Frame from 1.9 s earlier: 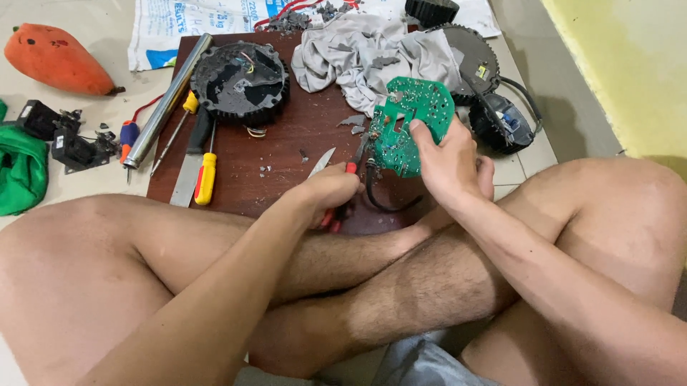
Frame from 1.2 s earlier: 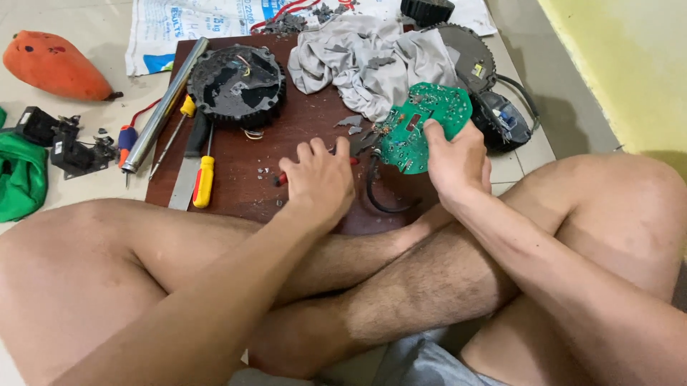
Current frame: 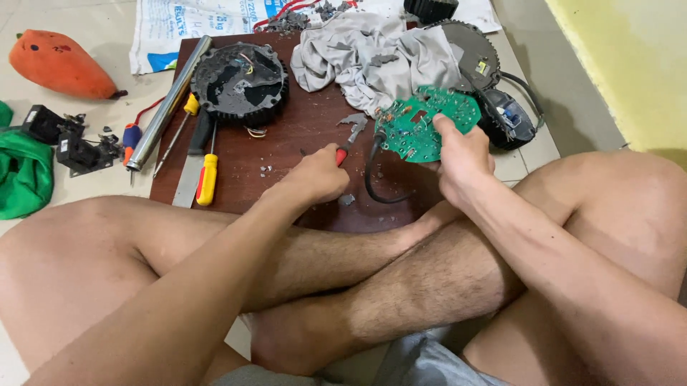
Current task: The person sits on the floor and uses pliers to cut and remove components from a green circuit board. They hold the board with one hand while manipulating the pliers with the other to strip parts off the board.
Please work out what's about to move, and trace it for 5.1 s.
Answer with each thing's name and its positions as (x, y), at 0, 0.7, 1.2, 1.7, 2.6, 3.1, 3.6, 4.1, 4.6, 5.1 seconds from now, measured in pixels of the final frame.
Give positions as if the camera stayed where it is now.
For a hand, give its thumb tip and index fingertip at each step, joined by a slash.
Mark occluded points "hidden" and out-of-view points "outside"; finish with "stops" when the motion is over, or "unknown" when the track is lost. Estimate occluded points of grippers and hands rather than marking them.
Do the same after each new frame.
green circuit board: (426, 123) (407, 134) (398, 154) (412, 129) (400, 119) (399, 115) (416, 127) (407, 138) (407, 123) (413, 121)
red and black pliers: (336, 159) (325, 166) (310, 160) (286, 154) (338, 172) (324, 174) (333, 165) (316, 164) (321, 166) (333, 166)
left hand: (339, 172)/(336, 155) (326, 182)/(328, 159) (291, 165)/(316, 141) (283, 175)/(288, 158) (344, 190)/(347, 180) (330, 182)/(338, 173) (329, 175)/(329, 169) (309, 173)/(317, 155) (320, 177)/(321, 157) (335, 178)/(332, 160)
right hand: (432, 113)/(441, 125) (425, 126)/(430, 132) (407, 142)/(412, 153) (415, 122)/(437, 129) (402, 133)/(413, 120) (399, 127)/(413, 127) (414, 133)/(427, 136) (413, 131)/(420, 129) (410, 123)/(420, 122) (412, 129)/(418, 125)

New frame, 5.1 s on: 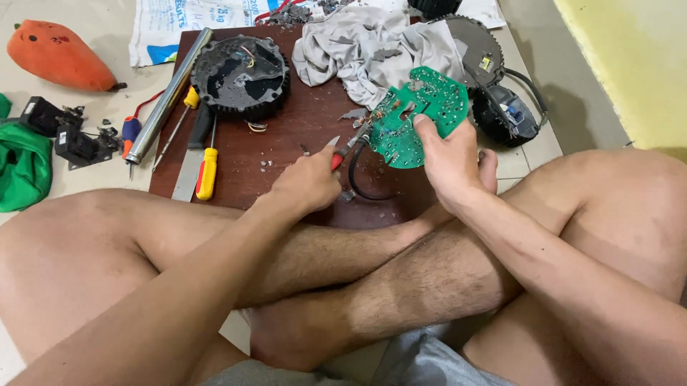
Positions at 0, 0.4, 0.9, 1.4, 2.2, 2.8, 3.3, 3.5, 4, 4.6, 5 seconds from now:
green circuit board: (419, 116) (413, 117) (413, 154) (413, 142) (408, 134) (402, 134) (385, 145) (373, 160) (371, 194) stops
red and black pliers: (336, 161) (342, 163) (320, 174) (323, 164) (321, 170) (341, 195) (329, 140) (335, 143) (323, 180) (310, 176) (310, 183)
left hand: (338, 173)/(335, 155) (344, 175)/(340, 163) (307, 180)/(316, 171) (312, 179)/(323, 159) (333, 175)/(332, 183) (358, 182)/(362, 198) (335, 159)/(324, 155) (325, 160)/(325, 149) (317, 180)/(320, 185) (309, 176)/(309, 170) (311, 179)/(307, 184)
right hand: (417, 123)/(423, 119) (410, 131)/(422, 127) (409, 147)/(441, 149) (413, 133)/(429, 138) (413, 133)/(425, 130) (407, 125)/(411, 121) (401, 144)/(459, 127) (354, 179)/(392, 123) (363, 214)/(385, 159) stops

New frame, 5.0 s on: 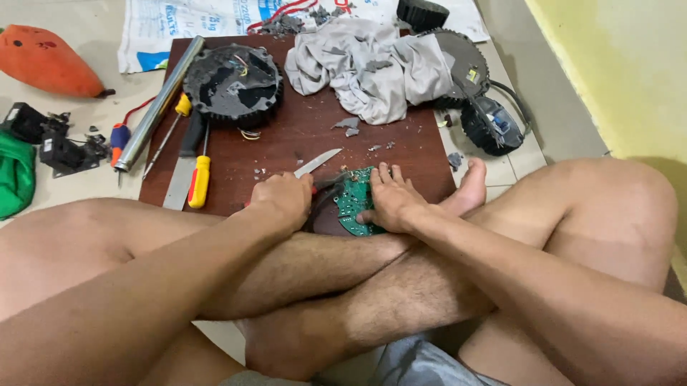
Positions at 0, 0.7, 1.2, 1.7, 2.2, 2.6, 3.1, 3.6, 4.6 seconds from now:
green circuit board: (362, 200) (361, 200) (357, 202) (362, 199) (364, 194) (367, 181) (372, 171) (367, 175) (385, 171)
red and black pliers: (303, 191) (300, 191) (310, 192) (318, 205) (337, 210) (341, 203) (331, 191) (309, 157) (298, 167)
left hand: (304, 187)/(300, 192) (305, 190)/(306, 187) (316, 186)/(315, 191) (335, 197)/(332, 210) (351, 195)/(350, 203) (353, 190)/(357, 198) (349, 173)/(358, 180) (309, 130)/(316, 129) (298, 176)/(293, 171)
right hand: (357, 220)/(376, 171) (357, 220)/(376, 172) (357, 220)/(376, 172) (356, 222)/(376, 172) (363, 213)/(373, 162) (371, 200)/(370, 152) (372, 196)/(364, 143) (368, 199)/(359, 147) (328, 167)/(352, 152)

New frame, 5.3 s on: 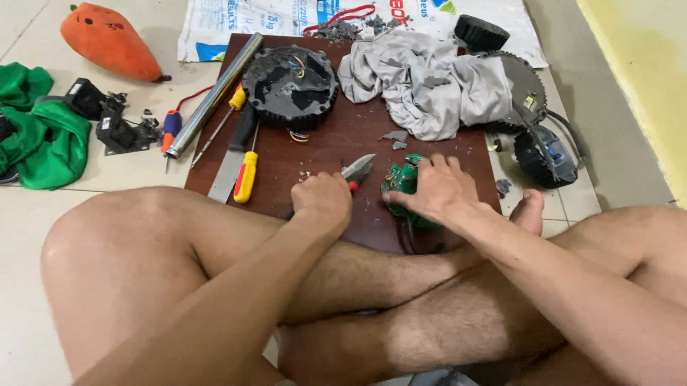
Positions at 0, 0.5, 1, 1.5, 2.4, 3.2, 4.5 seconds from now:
green circuit board: (413, 191) (422, 181) (421, 179) (424, 180) (422, 179) (421, 175) (422, 188)
red and black pliers: (343, 186) (341, 184) (348, 190) (358, 192) (351, 196) (364, 216) (377, 208)
left hand: (335, 178)/(332, 192) (335, 201)/(333, 180) (336, 199)/(341, 188) (346, 193)/(351, 184) (337, 199)/(341, 186) (389, 212)/(381, 222) (398, 202)/(395, 208)
right hand: (384, 191)/(423, 170) (406, 209)/(422, 174) (407, 211)/(422, 173) (406, 211)/(422, 173) (410, 210)/(424, 172) (409, 207)/(424, 169) (404, 208)/(442, 165)

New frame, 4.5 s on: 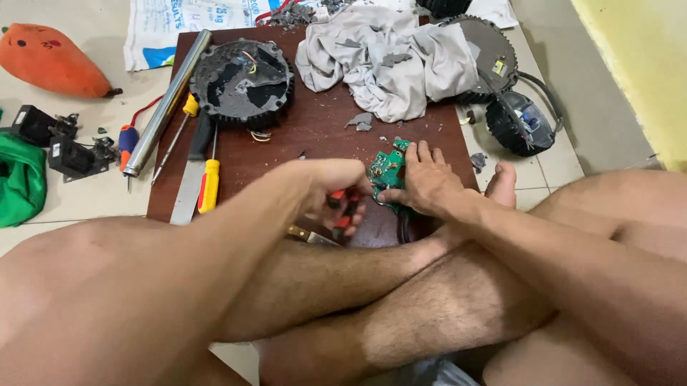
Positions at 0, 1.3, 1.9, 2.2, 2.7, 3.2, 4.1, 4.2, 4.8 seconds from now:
green circuit board: (395, 174) (410, 162) (407, 187) stops
red and black pliers: (346, 204) (379, 195) (363, 197) (330, 193) (316, 167) (343, 184) (345, 186) (345, 186) (358, 173)
small electronic component: hidden hidden (405, 177) (420, 161) (398, 170) (399, 162) (393, 157) (395, 152) (404, 144)
left hand: (367, 194)/(364, 201) (402, 191)/(398, 192) (352, 222)/(353, 196) (317, 214)/(322, 195) (316, 187)/(307, 171) (333, 203)/(331, 185) (342, 201)/(334, 193) (346, 199)/(334, 192) (354, 196)/(351, 194)
right hand: (378, 197)/(414, 147) (402, 193)/(419, 143) (417, 153)/(410, 143) (424, 157)/(424, 154) (406, 171)/(400, 170) (413, 163)/(412, 165) (396, 165)/(398, 166) (398, 160)/(391, 169) (400, 154)/(397, 166)

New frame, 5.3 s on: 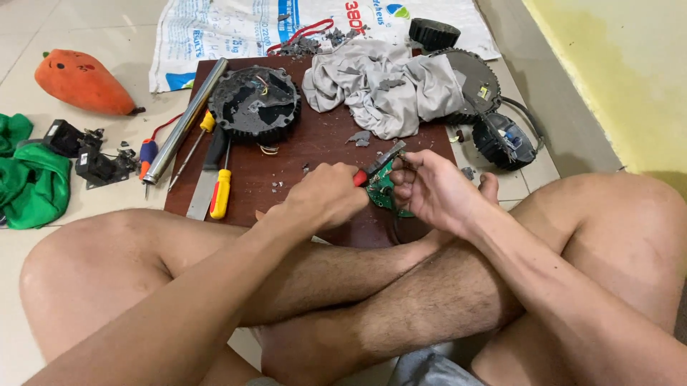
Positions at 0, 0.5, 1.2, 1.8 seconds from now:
red and black pliers: (360, 177) (357, 192) (362, 180) (364, 185)
left hand: (354, 196)/(357, 198) (369, 204)/(367, 219) (349, 193)/(350, 192) (350, 198)/(348, 199)

